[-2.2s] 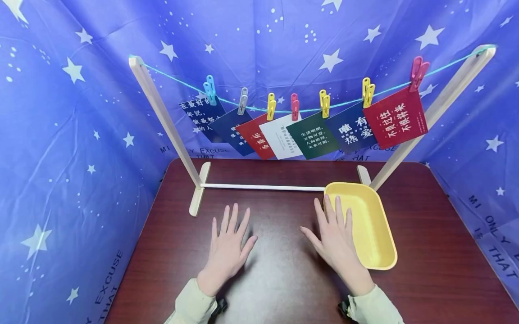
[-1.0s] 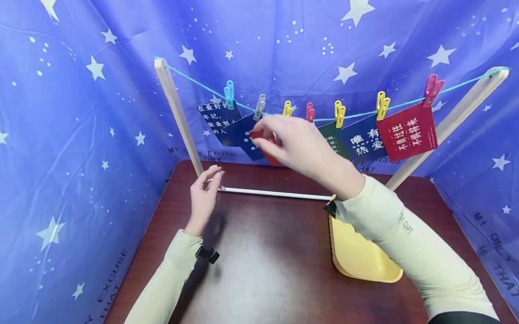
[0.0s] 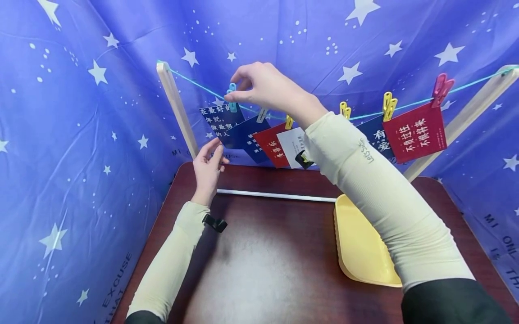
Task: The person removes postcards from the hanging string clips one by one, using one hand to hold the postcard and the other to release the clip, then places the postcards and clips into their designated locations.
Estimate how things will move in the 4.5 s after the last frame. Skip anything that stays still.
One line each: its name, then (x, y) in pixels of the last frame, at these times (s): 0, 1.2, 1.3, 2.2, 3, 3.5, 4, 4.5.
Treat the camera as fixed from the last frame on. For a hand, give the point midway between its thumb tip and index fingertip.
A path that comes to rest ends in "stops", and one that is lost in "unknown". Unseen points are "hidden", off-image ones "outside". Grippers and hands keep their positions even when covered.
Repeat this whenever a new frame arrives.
blue postcard with large white text: (224, 123) (221, 128) (221, 129) (219, 129) (210, 133) (209, 140) (209, 148) (213, 154)
light blue clothespin: (232, 97) (233, 100) (233, 102) (233, 91) (248, 99) (268, 118) (289, 135) (305, 145)
left hand: (226, 142) (223, 147) (223, 147) (220, 149) (211, 154) (209, 161) (208, 167) (211, 174)
right hand: (235, 90) (236, 91) (237, 91) (238, 78) (255, 86) (276, 108) (300, 127) (315, 138)

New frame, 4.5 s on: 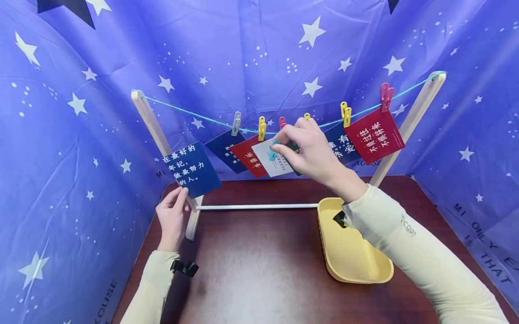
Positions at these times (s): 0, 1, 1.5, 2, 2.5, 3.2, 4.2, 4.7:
blue postcard with large white text: (192, 169) (218, 186) (227, 192) (238, 199) (244, 208) (255, 218) (264, 233) (268, 238)
light blue clothespin: (274, 153) (293, 169) (297, 176) (304, 185) (311, 195) (326, 206) (338, 219) (340, 227)
left hand: (192, 189) (215, 207) (223, 211) (232, 217) (238, 224) (246, 233) (257, 246) (261, 250)
right hand: (281, 146) (300, 166) (304, 174) (311, 184) (318, 193) (333, 204) (344, 218) (345, 225)

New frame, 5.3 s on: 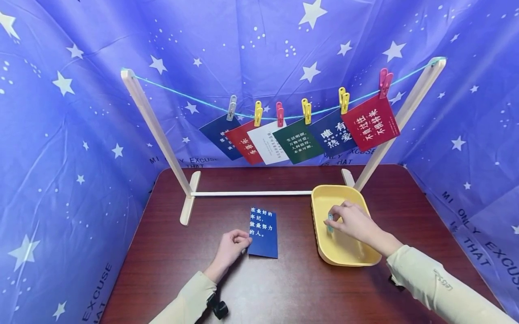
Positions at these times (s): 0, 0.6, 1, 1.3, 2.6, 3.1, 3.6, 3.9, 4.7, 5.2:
light blue clothespin: (331, 224) (333, 233) (328, 240) (329, 244) stops
left hand: (257, 241) (257, 243) (254, 244) (254, 245) (253, 247) (252, 247) (251, 248) (251, 248) (248, 236) (246, 218)
right hand: (335, 222) (337, 230) (333, 235) (334, 239) (334, 241) (334, 240) (333, 241) (336, 239) (329, 214) (315, 197)

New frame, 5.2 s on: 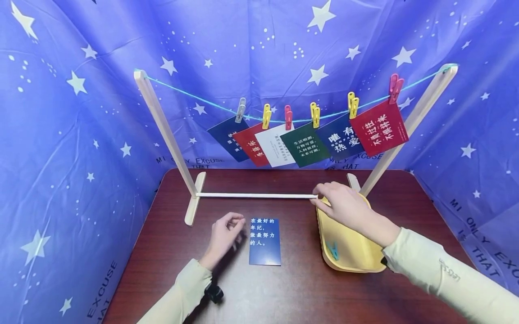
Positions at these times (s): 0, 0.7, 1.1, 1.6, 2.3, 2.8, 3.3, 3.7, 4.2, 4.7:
left hand: (251, 220) (238, 184) (236, 166) (235, 153) (236, 151) (236, 156) (237, 157) (236, 156) (234, 158) (231, 158)
right hand: (321, 200) (287, 171) (269, 146) (254, 106) (246, 104) (246, 105) (250, 104) (250, 101) (250, 97) (255, 92)

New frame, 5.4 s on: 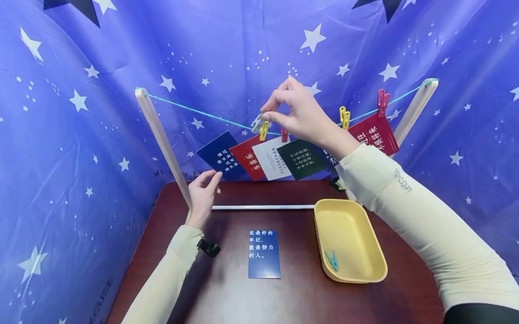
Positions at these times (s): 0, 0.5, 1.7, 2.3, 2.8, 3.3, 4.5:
blue postcard with small centered text: (224, 157) (219, 161) (216, 169) (227, 180) (238, 190) (253, 206) (261, 229)
gray clothespin: (258, 122) (281, 136) (317, 175) (326, 191) (330, 202) (336, 211) (341, 234)
left hand: (226, 173) (221, 178) (217, 186) (226, 197) (234, 206) (246, 218) (252, 237)
right hand: (271, 114) (294, 129) (327, 172) (335, 190) (338, 200) (342, 209) (346, 230)

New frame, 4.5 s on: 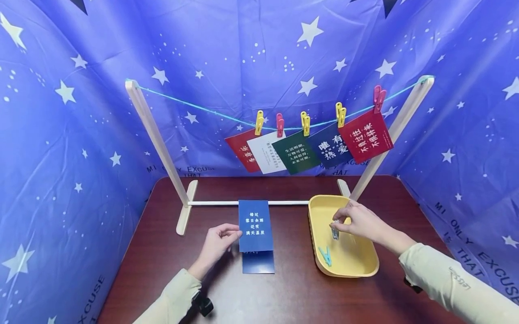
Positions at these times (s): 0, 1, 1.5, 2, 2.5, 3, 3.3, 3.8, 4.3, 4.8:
blue postcard with small centered text: (255, 225) (258, 243) stops
gray clothespin: (335, 230) (338, 251) (338, 252) (338, 253) (338, 254) (340, 256) stops
left hand: (247, 233) (251, 249) (250, 252) (249, 252) (249, 254) (249, 253) (250, 253) (249, 252) (248, 253) (248, 240)
right hand: (340, 227) (343, 247) (342, 247) (341, 249) (341, 246) (342, 248) (343, 249) (342, 247) (341, 235) (329, 224)

